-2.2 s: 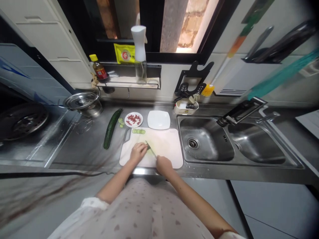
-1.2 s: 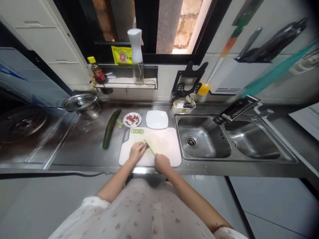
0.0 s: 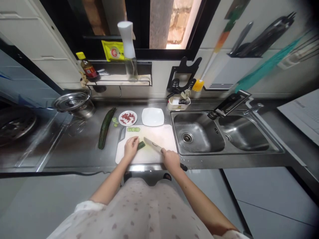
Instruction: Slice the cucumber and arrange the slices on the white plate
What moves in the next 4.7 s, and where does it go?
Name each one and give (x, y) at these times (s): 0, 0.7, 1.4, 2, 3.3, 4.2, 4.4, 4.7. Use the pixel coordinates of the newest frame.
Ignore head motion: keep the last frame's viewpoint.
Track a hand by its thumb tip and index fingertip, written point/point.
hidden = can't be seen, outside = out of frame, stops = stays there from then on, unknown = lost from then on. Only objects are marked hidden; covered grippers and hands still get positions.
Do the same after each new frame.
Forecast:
kitchen knife with black handle: (154, 145) (156, 146) (159, 145) (159, 145) (158, 144) (151, 141) (151, 141) (148, 141)
thin cucumber slice: (155, 144) (151, 141) (143, 132) (141, 129) stops
left hand: (138, 140)/(139, 138) (152, 143)/(151, 141) (143, 132)/(142, 131) (139, 129)/(139, 127) (138, 132)/(139, 131) (139, 143)/(140, 143) (140, 142)/(140, 143) (141, 144)/(142, 143)
right hand: (165, 154)/(163, 153) (163, 152)/(161, 144) (170, 153)/(170, 147) (169, 153)/(169, 147) (168, 153)/(168, 147) (156, 149)/(157, 153) stops

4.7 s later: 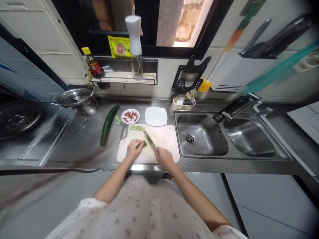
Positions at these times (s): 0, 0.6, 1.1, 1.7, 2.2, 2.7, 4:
kitchen knife with black handle: (150, 141) (148, 142) (150, 147) (148, 143) (145, 139) (148, 143) (143, 138)
right hand: (157, 150)/(157, 152) (155, 151)/(155, 153) (158, 157)/(157, 158) (156, 153)/(154, 154) (153, 150)/(152, 150) (155, 153)/(153, 153) (150, 147)/(148, 147)

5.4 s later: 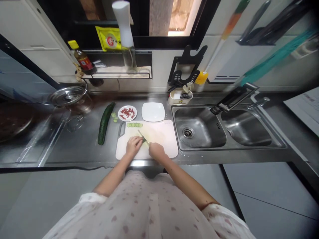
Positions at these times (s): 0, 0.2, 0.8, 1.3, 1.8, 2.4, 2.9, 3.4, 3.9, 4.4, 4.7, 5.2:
kitchen knife with black handle: (144, 137) (142, 135) (144, 138) (145, 139) (141, 135) (147, 142) (142, 135) (150, 145) (153, 142) (153, 143) (156, 144) (158, 144)
thin cucumber slice: hidden hidden hidden hidden hidden hidden hidden hidden (151, 140) (151, 139) (151, 139) (144, 131)
left hand: (142, 140)/(143, 139) (142, 140)/(143, 139) (142, 140)/(143, 139) (142, 140)/(143, 139) (142, 141)/(143, 139) (142, 140)/(143, 139) (142, 140)/(143, 139) (142, 140)/(143, 139) (141, 139)/(141, 138) (142, 136)/(141, 132) (151, 141)/(150, 138) (143, 131)/(143, 130)
right hand: (152, 147)/(150, 148) (150, 145)/(148, 146) (152, 147)/(150, 147) (153, 148)/(151, 149) (149, 144)/(147, 145) (155, 152)/(154, 152) (149, 145)/(147, 145) (158, 155)/(156, 155) (163, 150)/(162, 150) (165, 149)/(164, 144) (165, 149)/(163, 141) (170, 151)/(170, 145)

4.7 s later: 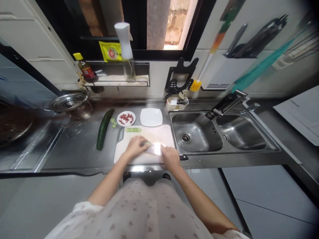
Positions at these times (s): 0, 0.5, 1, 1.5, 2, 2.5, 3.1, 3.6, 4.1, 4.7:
kitchen knife with black handle: (154, 148) (156, 149) (157, 148) (157, 147) (159, 141) (155, 139) (148, 142) (145, 143) (145, 145) (145, 146)
thin cucumber slice: (149, 143) (142, 135) (142, 130) stops
left hand: (149, 145)/(148, 143) (142, 135)/(141, 135) (140, 130)/(140, 129) (141, 131)/(141, 131) (136, 134)/(136, 133) (136, 142)/(137, 142) (140, 144)/(141, 144) stops
right hand: (162, 153)/(161, 145) (168, 156)/(167, 149) (168, 155)/(168, 149) (168, 155)/(168, 149) (166, 150)/(166, 150) (161, 149)/(161, 151) (154, 150)/(155, 153) (152, 151)/(152, 154) (153, 155)/(152, 156) (153, 156)/(152, 156)

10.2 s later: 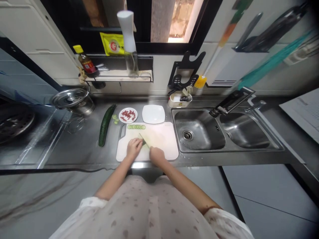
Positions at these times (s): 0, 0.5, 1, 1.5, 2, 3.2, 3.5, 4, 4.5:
kitchen knife with black handle: (145, 141) (142, 137) (148, 144) (143, 139) (150, 149) (156, 147) (156, 147) (160, 144) (160, 144)
thin cucumber slice: hidden hidden hidden hidden hidden (154, 142) (154, 143) (146, 129) (146, 128)
left hand: (142, 142)/(143, 141) (142, 142)/(143, 141) (142, 142)/(143, 141) (142, 142)/(143, 141) (142, 142)/(143, 141) (153, 143)/(153, 140) (153, 141)/(153, 141) (145, 129)/(144, 129) (144, 126)/(145, 127)
right hand: (153, 152)/(151, 152) (150, 148)/(148, 148) (155, 156)/(153, 155) (151, 150)/(149, 150) (159, 161)/(157, 160) (165, 151)/(163, 145) (165, 151)/(164, 146) (171, 153)/(170, 147) (171, 152)/(170, 147)

